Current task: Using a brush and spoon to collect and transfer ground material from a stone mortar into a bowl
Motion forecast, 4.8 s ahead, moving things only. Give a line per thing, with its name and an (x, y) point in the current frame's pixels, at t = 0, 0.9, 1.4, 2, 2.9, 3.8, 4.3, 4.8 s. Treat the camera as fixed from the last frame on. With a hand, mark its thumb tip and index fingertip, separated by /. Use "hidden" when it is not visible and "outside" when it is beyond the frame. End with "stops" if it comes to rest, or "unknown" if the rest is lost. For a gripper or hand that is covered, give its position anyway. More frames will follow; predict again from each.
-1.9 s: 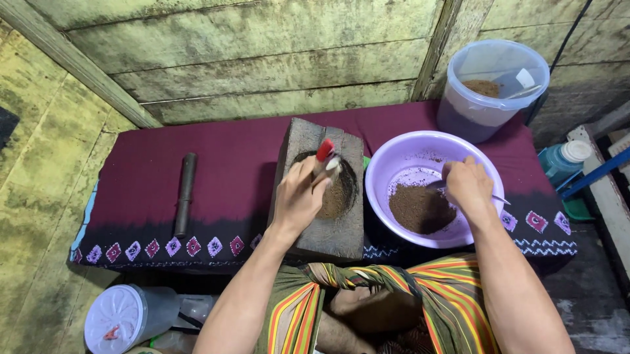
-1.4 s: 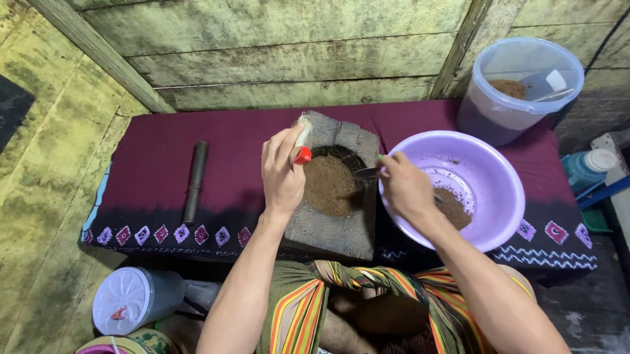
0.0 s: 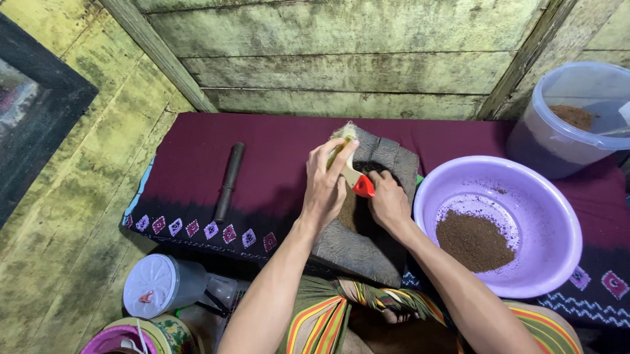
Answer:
wooden brush with red handle tip: (350, 167) (338, 157) (344, 155) stops
metal spoon: hidden (353, 211) (357, 181) (373, 188) (373, 195) (357, 180) (351, 210) (352, 177)
left hand: (340, 172)/(358, 142) (335, 165)/(342, 143) stops
right hand: (376, 192)/(370, 182) (365, 205)/(358, 207) (366, 191)/(364, 180) (366, 201)/(375, 201) (371, 216)/(374, 200) (373, 191)/(367, 186) (362, 204)/(349, 205) (363, 185)/(356, 183)

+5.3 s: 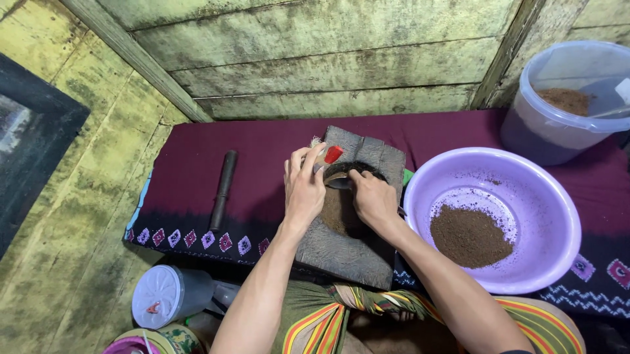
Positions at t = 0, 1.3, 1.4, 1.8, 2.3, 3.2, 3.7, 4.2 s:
metal spoon: (346, 183) (355, 193) (355, 199) (357, 191) (357, 201) (357, 205) (363, 222) (352, 220)
right hand: (355, 184)/(354, 181) (365, 186)/(366, 193) (369, 189)/(369, 197) (368, 181)/(356, 178) (367, 191)/(360, 192) (361, 199)/(360, 201) (378, 210)/(377, 220) (356, 227)/(363, 223)

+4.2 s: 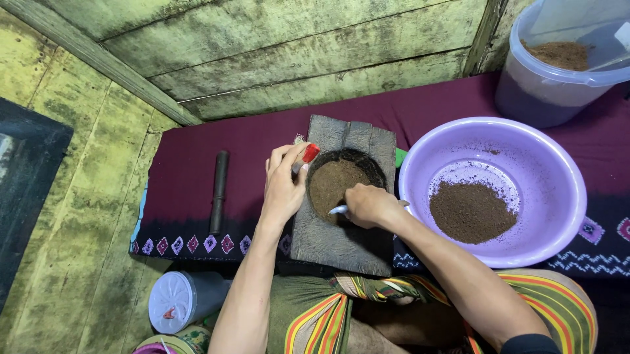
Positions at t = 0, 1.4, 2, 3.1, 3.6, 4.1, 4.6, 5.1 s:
wooden brush with red handle tip: (301, 153) (365, 178) (316, 153) (322, 152) stops
metal spoon: (345, 209) (498, 175) (363, 157) (373, 171) (368, 164) (365, 169) (363, 168) (369, 182)
left hand: (305, 170)/(309, 146) (356, 189)/(364, 169) (308, 167)/(310, 147) (303, 174)/(314, 151) (303, 174)/(315, 152) (301, 174)/(315, 150) (305, 175)/(315, 151) (309, 174)/(315, 150)
right hand: (350, 216)/(357, 212) (502, 186)/(500, 174) (370, 168)/(369, 164) (376, 192)/(373, 191) (376, 177)/(368, 174) (376, 174)/(370, 172) (371, 178)/(365, 167) (380, 190)/(375, 182)

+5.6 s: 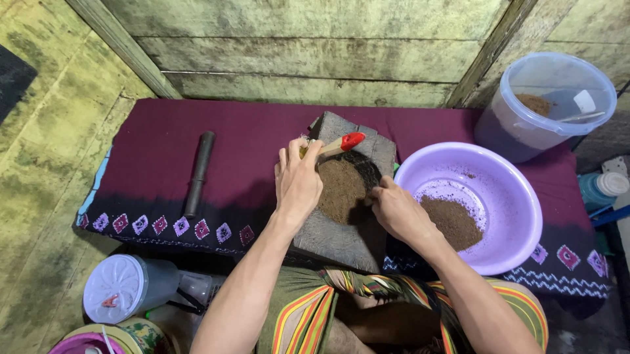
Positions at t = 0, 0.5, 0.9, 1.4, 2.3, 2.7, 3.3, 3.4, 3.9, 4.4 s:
metal spoon: (370, 199) (367, 195) (370, 196) (371, 199) (373, 196) (373, 194) (368, 191) (363, 180) (361, 176) (352, 171)
right hand: (378, 206)/(374, 202) (377, 199)/(370, 197) (379, 203)/(373, 199) (376, 206)/(371, 200) (375, 205)/(375, 203) (376, 202)/(373, 200) (373, 198)/(369, 192) (370, 190)/(365, 183) (366, 192)/(369, 188) (356, 181)/(358, 180)

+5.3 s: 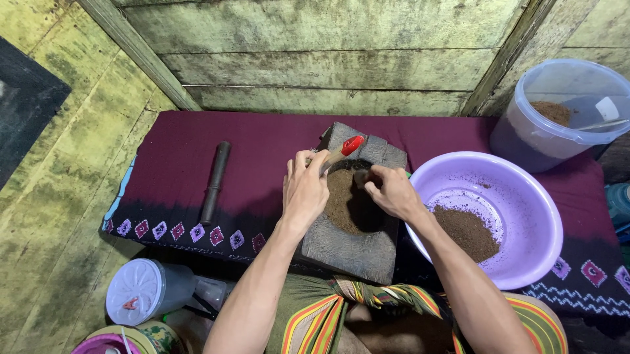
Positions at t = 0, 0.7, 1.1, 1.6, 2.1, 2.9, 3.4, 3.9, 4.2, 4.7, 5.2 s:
metal spoon: (364, 180) (364, 178) (367, 180) (376, 180) (382, 198) (373, 214) (373, 207) (372, 202) (377, 212) (373, 218) (374, 218)
right hand: (368, 187)/(368, 185) (367, 188)/(369, 185) (368, 189)/(371, 186) (379, 190)/(379, 168) (381, 201)/(383, 194) (379, 216)/(378, 216) (376, 206)/(375, 205) (377, 203)/(379, 199) (383, 216)/(381, 216) (377, 220)/(378, 220) (383, 220)/(381, 221)

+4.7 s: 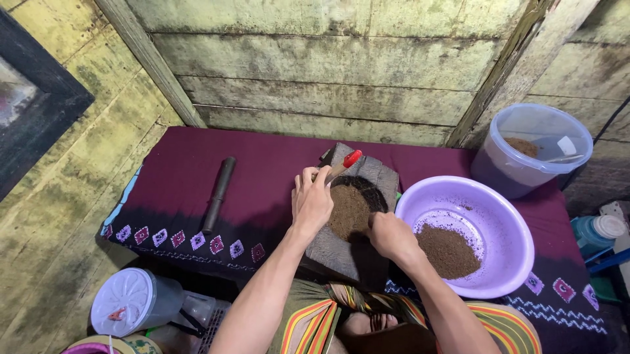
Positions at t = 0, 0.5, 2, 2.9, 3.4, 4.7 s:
metal spoon: (368, 231) (369, 231) (366, 225) (363, 229) (368, 223) (369, 212)
right hand: (372, 233)/(373, 233) (377, 233)/(376, 235) (370, 228)/(370, 224) (371, 231)/(371, 229) (377, 230)/(372, 226) (381, 216)/(373, 209)

